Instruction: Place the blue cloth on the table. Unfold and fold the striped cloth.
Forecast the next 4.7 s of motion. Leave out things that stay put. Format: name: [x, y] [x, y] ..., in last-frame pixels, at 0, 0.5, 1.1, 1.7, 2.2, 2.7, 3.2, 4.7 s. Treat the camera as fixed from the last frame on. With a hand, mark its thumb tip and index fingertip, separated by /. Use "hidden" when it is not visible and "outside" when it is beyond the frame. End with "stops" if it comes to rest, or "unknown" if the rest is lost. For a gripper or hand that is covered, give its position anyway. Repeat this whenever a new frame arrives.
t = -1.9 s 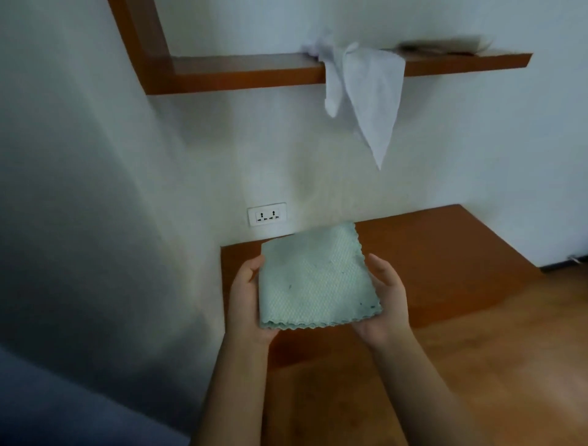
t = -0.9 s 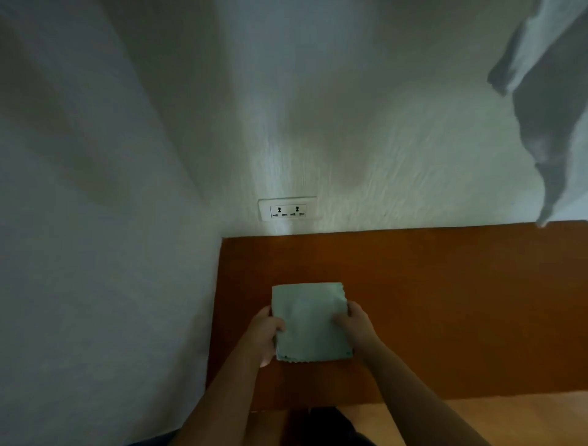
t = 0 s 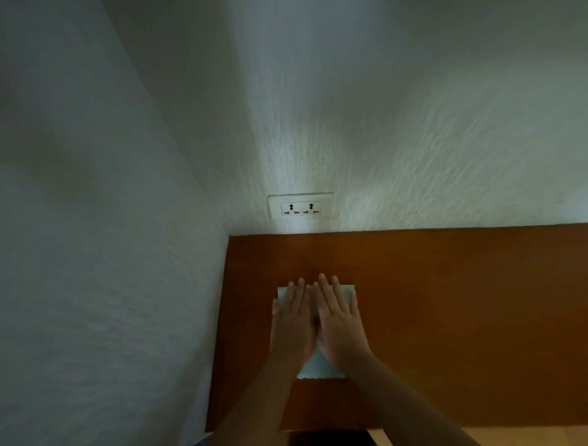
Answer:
left hand: [322, 336]/[307, 293] [289, 312]/[272, 290] [295, 322]/[285, 303] [298, 310]/[290, 297] [266, 310]/[251, 288] [188, 381]/[208, 358] unknown
right hand: [311, 329]/[319, 291] [342, 306]/[352, 277] [331, 320]/[338, 300] [312, 311]/[318, 296] [350, 288]/[354, 271] [247, 309]/[225, 323] unknown

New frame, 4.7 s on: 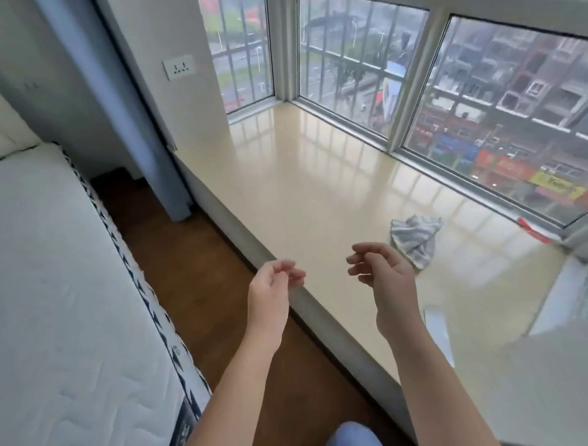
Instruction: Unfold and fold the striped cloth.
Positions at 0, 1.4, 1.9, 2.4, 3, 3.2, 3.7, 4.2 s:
grey and white striped cloth: [415, 238] [415, 238] [419, 235] [410, 237] [388, 192] [376, 176] [377, 97] [394, 84]
left hand: [283, 271]/[299, 261] [362, 193]/[370, 191] [386, 234]/[395, 236] [383, 235]/[382, 236] [380, 170]/[382, 171] [377, 153]/[370, 149] [363, 68]/[355, 67] [375, 41]/[376, 42]
right hand: [368, 254]/[354, 246] [389, 215]/[386, 208] [397, 236]/[403, 235] [393, 245]/[394, 244] [401, 190]/[401, 189] [401, 166]/[399, 168] [424, 75]/[415, 79] [453, 54]/[450, 58]

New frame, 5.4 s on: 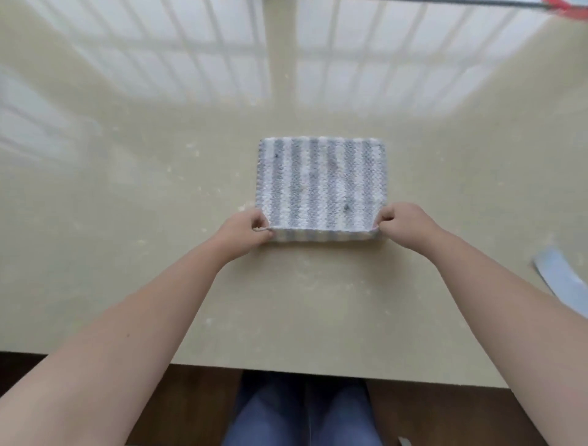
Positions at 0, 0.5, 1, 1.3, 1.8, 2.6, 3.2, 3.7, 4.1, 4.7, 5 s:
grey and white striped cloth: [321, 189] [325, 239] [324, 250] [321, 254] [321, 254] [321, 254] [321, 254] [321, 254] [321, 254] [322, 254] [325, 245]
left hand: [269, 233]/[265, 232] [276, 274]/[279, 276] [287, 231]/[289, 226] [310, 223]/[311, 200] [275, 201]/[259, 172] [285, 233]/[277, 205] [320, 264]/[319, 236] [297, 272]/[290, 242] [303, 291]/[300, 261] [299, 293]/[307, 273] [298, 261]/[297, 254]
right hand: [384, 224]/[373, 230] [374, 278]/[368, 281] [354, 223]/[350, 210] [317, 216]/[320, 192] [361, 199]/[378, 173] [365, 234]/[376, 207] [328, 265]/[337, 230] [358, 268]/[373, 240] [348, 287]/[356, 257] [340, 236]/[335, 220] [356, 257]/[355, 239]

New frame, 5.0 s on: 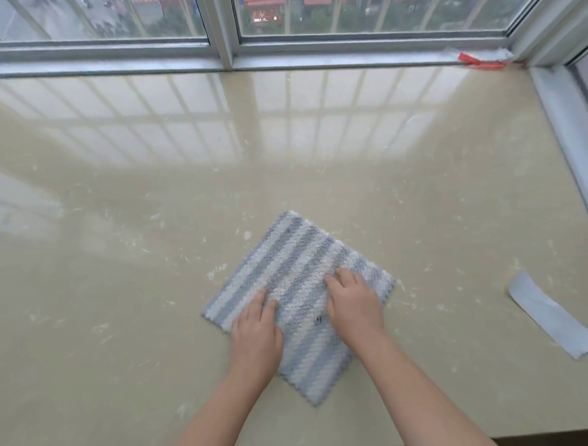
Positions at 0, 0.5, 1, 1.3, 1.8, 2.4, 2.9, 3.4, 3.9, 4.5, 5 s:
grey and white striped cloth: [301, 301] [305, 299] [303, 297] [303, 297] [303, 297] [303, 297] [303, 297] [303, 297] [303, 297] [306, 289] [312, 277]
left hand: [273, 326]/[273, 316] [283, 297]/[288, 286] [288, 263]/[282, 241] [258, 263]/[247, 231] [293, 290]/[288, 260] [279, 309]/[273, 275] [262, 327]/[250, 295] [298, 351]/[291, 317] [284, 372]/[282, 349] [259, 378]/[280, 350] [252, 294]/[259, 295]
right hand: [334, 311]/[330, 291] [340, 310]/[340, 305] [292, 258]/[292, 233] [330, 255]/[336, 224] [301, 287]/[303, 256] [320, 298]/[323, 264] [346, 311]/[351, 279] [313, 343]/[312, 309] [345, 362]/[342, 332] [353, 362]/[334, 339] [390, 297]/[385, 305]

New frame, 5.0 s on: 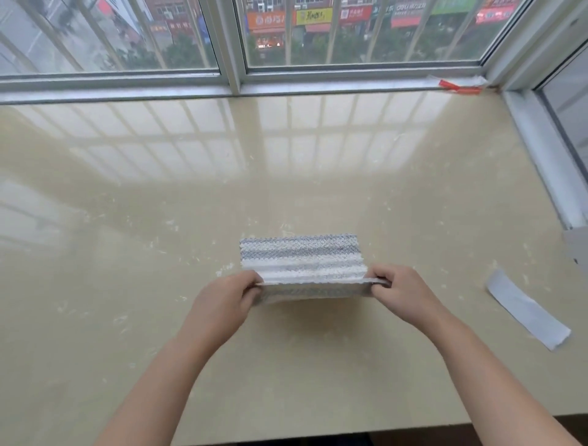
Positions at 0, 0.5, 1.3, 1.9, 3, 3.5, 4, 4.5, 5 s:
grey and white striped cloth: [308, 270] [304, 335] [303, 298] stops
left hand: [256, 283]/[262, 284] [246, 287]/[238, 290] [276, 252]/[274, 240] [266, 258]/[252, 234] [299, 316]/[295, 290] [273, 319]/[263, 292] [302, 338]/[298, 309] [278, 349]/[274, 319] [293, 353]/[300, 340]
right hand: [376, 287]/[370, 291] [366, 273]/[361, 268] [305, 256]/[303, 238] [340, 252]/[347, 226] [308, 305]/[312, 277] [354, 308]/[363, 279] [311, 332]/[312, 303] [355, 325]/[364, 295] [330, 345]/[321, 329]

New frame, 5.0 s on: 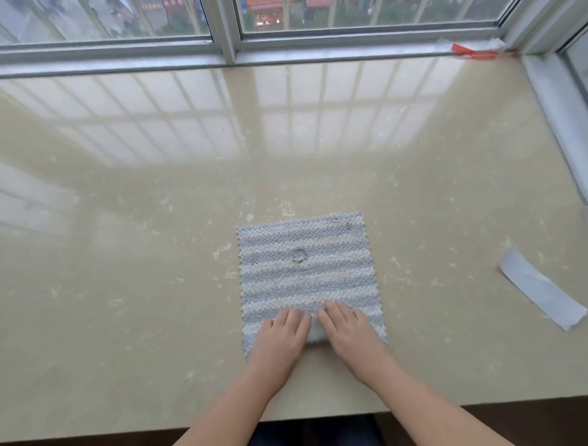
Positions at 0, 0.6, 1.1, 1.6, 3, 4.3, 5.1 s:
left hand: [295, 335]/[302, 322] [267, 311]/[266, 318] [263, 255]/[248, 267] [251, 254]/[237, 266] [297, 278]/[282, 248] [262, 288]/[258, 264] [293, 259]/[306, 230]
right hand: [333, 327]/[324, 310] [369, 307]/[380, 306] [363, 249]/[371, 260] [359, 237]/[366, 245] [317, 266]/[319, 237] [338, 264]/[347, 236] [318, 282]/[318, 283]

